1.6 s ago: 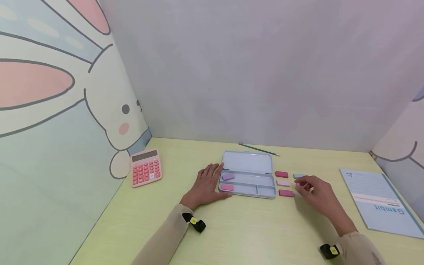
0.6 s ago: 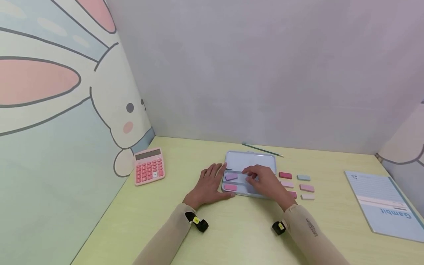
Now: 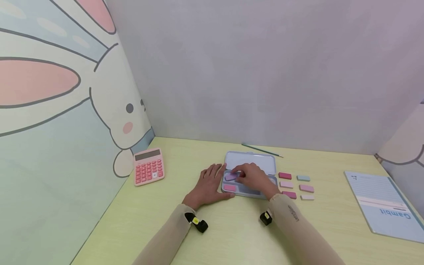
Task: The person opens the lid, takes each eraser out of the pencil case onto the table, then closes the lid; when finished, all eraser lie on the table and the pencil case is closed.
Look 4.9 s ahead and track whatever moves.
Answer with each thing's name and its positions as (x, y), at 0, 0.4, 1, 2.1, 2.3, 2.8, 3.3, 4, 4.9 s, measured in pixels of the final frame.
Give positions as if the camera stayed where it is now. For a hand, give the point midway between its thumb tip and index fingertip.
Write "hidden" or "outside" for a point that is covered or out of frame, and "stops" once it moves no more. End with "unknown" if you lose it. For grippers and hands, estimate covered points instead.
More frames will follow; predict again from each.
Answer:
purple eraser: (231, 177) (232, 177) (242, 178) (275, 197) (281, 200) (288, 205) (292, 206) stops
right hand: (235, 179) (235, 179) (248, 179) (282, 201) (287, 204) (295, 209) (298, 211) (287, 203) (240, 189)

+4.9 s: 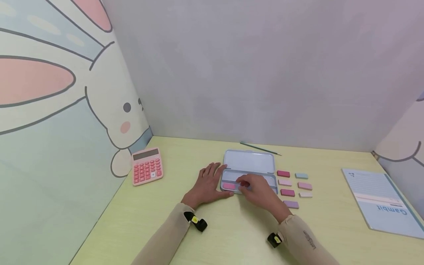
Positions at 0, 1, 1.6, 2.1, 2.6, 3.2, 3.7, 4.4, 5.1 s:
bright pink eraser: (229, 186) (229, 186) (236, 186) (265, 188) (296, 197) (310, 207) stops
right hand: (239, 188) (234, 190) (240, 186) (271, 188) (302, 198) (318, 205) (317, 203) (302, 185) (267, 160)

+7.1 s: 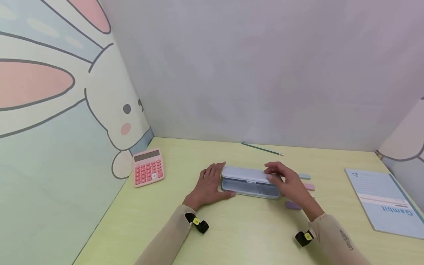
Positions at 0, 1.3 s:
right hand: (268, 173) (265, 183)

